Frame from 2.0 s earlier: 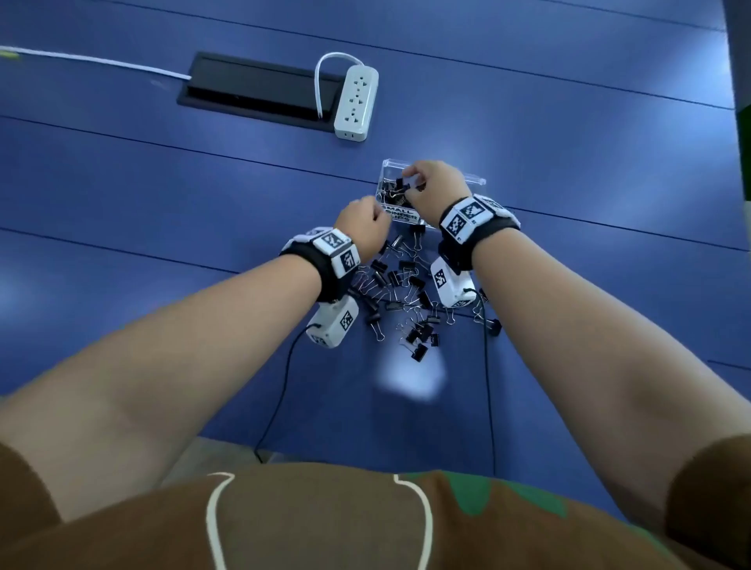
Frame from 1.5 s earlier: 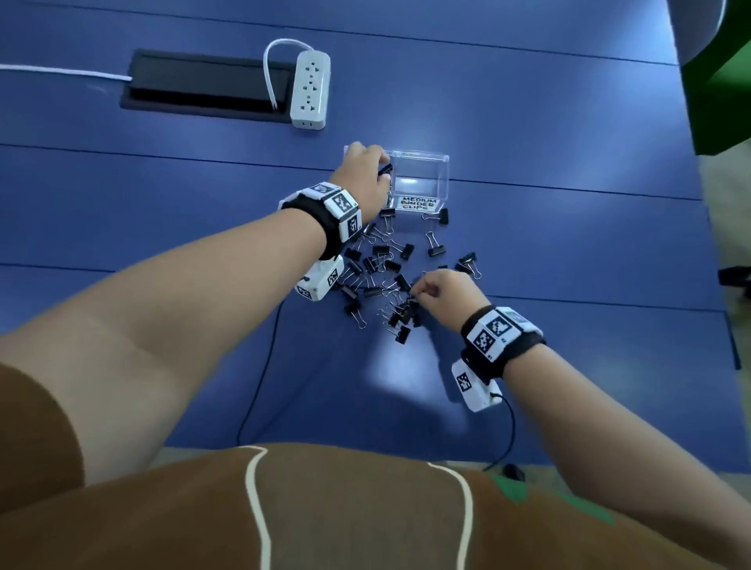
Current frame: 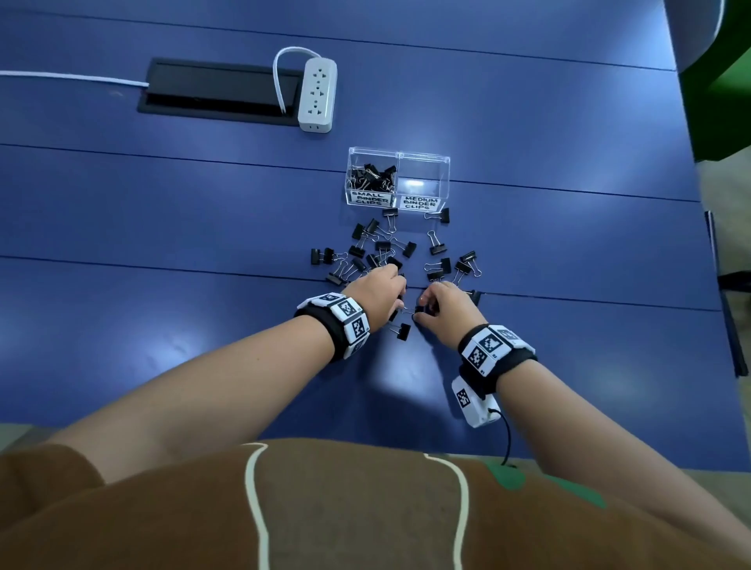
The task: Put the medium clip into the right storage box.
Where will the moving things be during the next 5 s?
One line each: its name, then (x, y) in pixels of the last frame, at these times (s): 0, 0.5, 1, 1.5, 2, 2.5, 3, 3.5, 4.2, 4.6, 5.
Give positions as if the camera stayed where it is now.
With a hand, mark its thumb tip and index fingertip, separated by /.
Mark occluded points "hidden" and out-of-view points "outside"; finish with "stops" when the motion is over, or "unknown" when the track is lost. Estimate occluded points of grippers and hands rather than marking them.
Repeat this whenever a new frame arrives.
black medium binder clip: hidden hidden hidden hidden hidden hidden hidden (390, 245) (447, 193) (414, 185) (414, 185)
left hand: (402, 299)/(399, 291) (384, 283)/(390, 271) (359, 168)/(368, 164) (388, 242)/(394, 236) (386, 316)/(387, 306) (351, 183)/(356, 179) (362, 178)/(370, 172) (357, 253)/(350, 240) (364, 256)/(361, 249) (367, 253)/(367, 247) (370, 243)/(373, 231)
right hand: (418, 312)/(424, 305) (401, 188)/(403, 184) (408, 194)/(396, 190) (402, 333)/(405, 322) (425, 322)/(432, 313) (396, 278)/(386, 261) (415, 255)/(415, 250) (384, 247)/(388, 238) (424, 202)/(430, 200) (434, 177)/(426, 170) (463, 244)/(454, 235)

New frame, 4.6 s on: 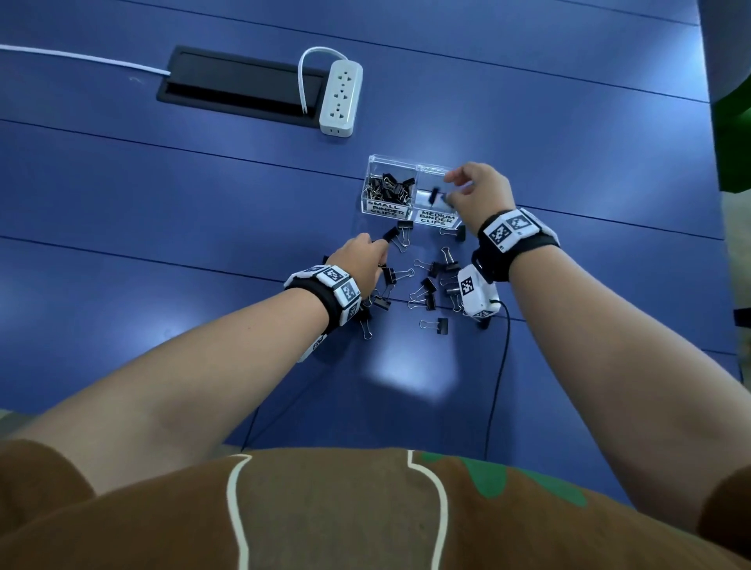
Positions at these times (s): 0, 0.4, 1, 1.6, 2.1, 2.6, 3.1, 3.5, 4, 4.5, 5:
black medium binder clip: (458, 234) (458, 234) (458, 234) (458, 234) (465, 251) hidden hidden hidden hidden hidden hidden
black medium binder clip: (451, 264) (451, 264) (451, 264) (451, 264) (451, 264) (450, 264) (464, 226) (450, 207) hidden hidden hidden
black medium binder clip: hidden (426, 259) (426, 259) (426, 259) (426, 259) (426, 259) (426, 259) (426, 259) (448, 257) (503, 282) hidden
black medium binder clip: (392, 276) (392, 276) (392, 276) (392, 276) (392, 276) (392, 276) (392, 276) (392, 276) (392, 276) (392, 276) (412, 274)
left hand: (378, 265)/(379, 258) (382, 255)/(387, 243) (427, 186)/(434, 180) (376, 242)/(391, 228) (376, 262)/(385, 234) (379, 268)/(386, 242) (389, 263)/(383, 249) (399, 239)/(392, 230) (440, 201)/(436, 188) (436, 221)/(436, 209) (407, 279)/(408, 270)
right hand: (454, 194)/(446, 185) (477, 264)/(469, 254) (452, 285)/(458, 281) (479, 195)/(480, 186) (463, 256)/(471, 251) (444, 262)/(441, 253) (452, 227)/(450, 222) (449, 209)/(442, 205) (440, 261)/(438, 255) (485, 282)/(480, 278) (463, 292)/(468, 291)

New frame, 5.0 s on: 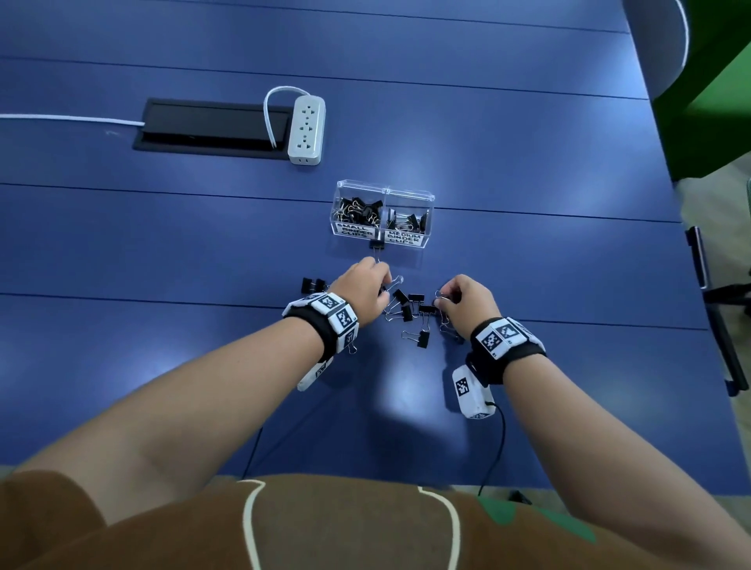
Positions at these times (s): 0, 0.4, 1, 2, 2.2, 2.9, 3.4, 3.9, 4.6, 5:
black medium binder clip: (387, 286) (395, 220) hidden hidden hidden hidden hidden hidden hidden hidden
black medium binder clip: (400, 297) (400, 297) (400, 297) (398, 295) (401, 296) (405, 232) (400, 210) hidden hidden hidden
black medium binder clip: hidden hidden (427, 314) (427, 314) (427, 314) (434, 308) (432, 211) hidden hidden hidden
black medium binder clip: hidden hidden hidden hidden hidden hidden hidden (346, 310) (366, 309) (382, 302)
left hand: (384, 291)/(385, 283) (397, 225)/(398, 219) (368, 267)/(375, 262) (389, 297)/(404, 279) (393, 302)/(404, 282) (409, 239)/(405, 232) (395, 207)/(400, 199) (304, 302)/(313, 278) (312, 294)/(316, 271) (318, 285)/(322, 282)
right hand: (440, 298)/(444, 297) (429, 219)/(427, 215) (426, 224)/(410, 230) (423, 294)/(416, 299) (436, 285)/(430, 285) (434, 315)/(430, 305) (433, 219)/(433, 213) (351, 291)/(344, 282) (365, 294)/(360, 284) (398, 273)/(383, 275)

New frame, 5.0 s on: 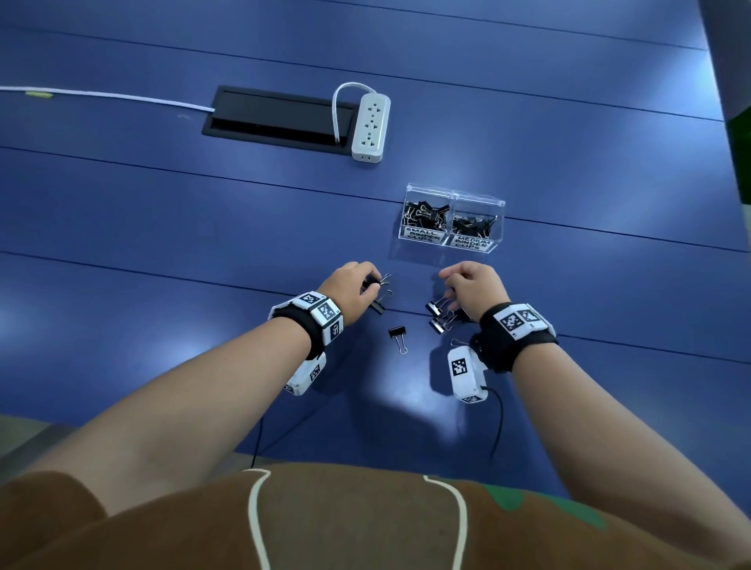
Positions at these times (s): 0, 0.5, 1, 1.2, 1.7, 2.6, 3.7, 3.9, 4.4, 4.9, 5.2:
black medium binder clip: (470, 348) (470, 348) (470, 348) (470, 348) (470, 348) (470, 348) (464, 324) (462, 325) (479, 286) (480, 212) hidden
black medium binder clip: (398, 335) (398, 335) (398, 335) (398, 335) (398, 335) (398, 335) (400, 338) (399, 343) (409, 337) (380, 391) (380, 391)
black medium binder clip: (372, 283) (445, 226) (469, 211) hidden hidden hidden hidden hidden hidden hidden hidden
black medium binder clip: (435, 308) (435, 308) (438, 301) (442, 302) (475, 212) hidden hidden hidden hidden hidden hidden
black medium binder clip: (439, 326) (439, 326) (439, 326) (439, 326) (439, 326) (439, 326) (405, 331) (401, 338) (411, 332) (436, 276) (461, 212)
left hand: (375, 283)/(378, 280) (447, 235)/(449, 225) (467, 217)/(474, 207) (432, 247)/(435, 243) (385, 311)/(376, 291) (462, 229)/(465, 226) (397, 337)/(413, 310) (387, 348)/(406, 323) (400, 341)/(401, 329) (430, 278)/(434, 272) (457, 214)/(460, 207)
right hand: (455, 279)/(441, 279) (451, 307)/(448, 306) (433, 306)/(442, 294) (437, 305)/(444, 298) (478, 216)/(469, 214) (505, 350)/(498, 334) (471, 328)/(459, 307) (470, 330)/(458, 312) (475, 295)/(480, 287) (481, 217)/(480, 208) (501, 234)/(495, 226)

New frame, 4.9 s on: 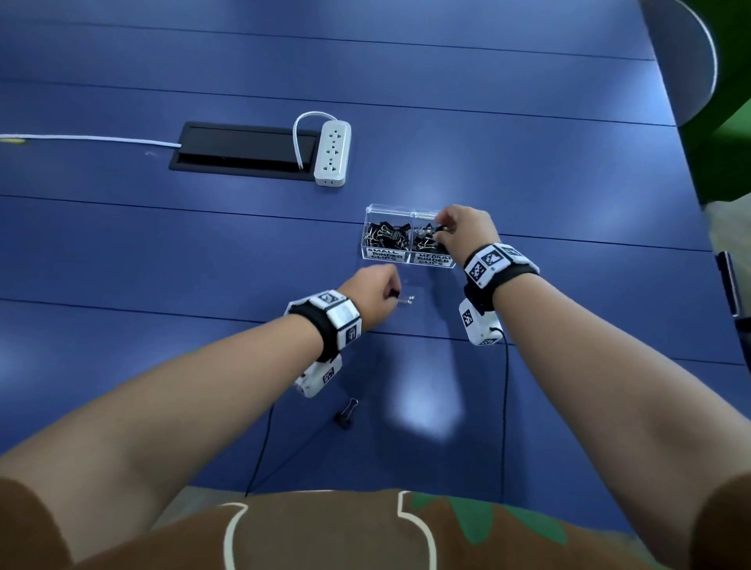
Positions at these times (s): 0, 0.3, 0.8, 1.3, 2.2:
black medium binder clip: (345, 415) (345, 415) (344, 420) (444, 285) hidden
black medium binder clip: (398, 295) (418, 231) hidden hidden hidden
left hand: (391, 297)/(395, 292) (414, 233)/(416, 226) (420, 259)/(437, 226) (386, 254)/(390, 221) (367, 203)/(366, 221)
right hand: (439, 234)/(438, 225) (459, 250)/(453, 242) (361, 420)/(336, 398) (436, 293)/(430, 290) (459, 206)/(463, 232)

